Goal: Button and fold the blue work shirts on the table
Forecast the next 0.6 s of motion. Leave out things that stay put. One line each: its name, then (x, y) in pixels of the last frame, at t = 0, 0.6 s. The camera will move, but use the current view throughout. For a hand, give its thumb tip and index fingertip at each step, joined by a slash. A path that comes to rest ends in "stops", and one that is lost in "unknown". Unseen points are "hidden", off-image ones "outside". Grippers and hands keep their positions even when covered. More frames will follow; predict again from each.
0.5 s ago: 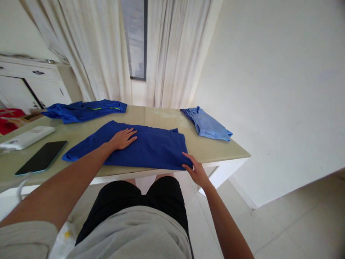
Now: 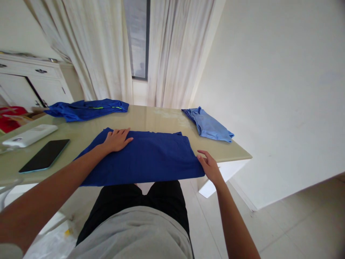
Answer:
left hand: (133, 139)/(130, 130) (110, 132)/(109, 130)
right hand: (197, 156)/(196, 153) (183, 139)/(184, 137)

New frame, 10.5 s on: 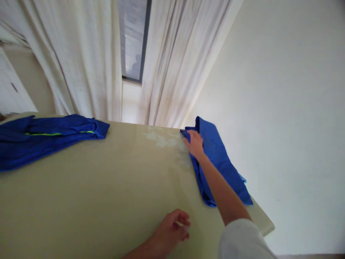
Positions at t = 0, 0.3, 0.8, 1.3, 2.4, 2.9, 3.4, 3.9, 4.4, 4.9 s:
folded dark blue shirt: (218, 160) (212, 168) stops
blue work shirt with reflective stripe: (43, 137) (43, 137) (64, 144) (145, 192) (134, 176) (137, 172) (140, 212) stops
left hand: (187, 226)/(186, 217) (87, 167)/(88, 156) (77, 158)/(80, 159) (117, 186)/(115, 184) (88, 201)/(90, 187) (86, 205)/(95, 192) (86, 232)/(84, 198) (82, 225)/(97, 205) (87, 226)/(93, 217) outside/(89, 237)
right hand: (182, 145)/(183, 137) (153, 193)/(152, 182) (153, 189)/(153, 180) (173, 183)/(168, 176) (171, 190)/(170, 176) (189, 178)/(194, 162) (196, 192)/(197, 185) (164, 234)/(168, 207) (165, 228)/(167, 206) (166, 226)/(167, 205)

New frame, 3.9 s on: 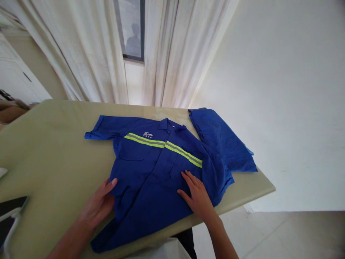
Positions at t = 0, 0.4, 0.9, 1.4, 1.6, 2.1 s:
blue work shirt with reflective stripe: (159, 176) (158, 176) (158, 176) (159, 169) (159, 160) (154, 158)
left hand: (120, 179)/(126, 169) (123, 180)/(125, 177) (119, 199)/(126, 188) (135, 166)/(137, 167) (126, 143)/(130, 144) (109, 194)/(109, 181)
right hand: (179, 190)/(181, 173) (180, 187)/(181, 172) (181, 185)/(181, 172) (184, 176)/(180, 167) (188, 166)/(182, 162) (185, 145)/(181, 141)

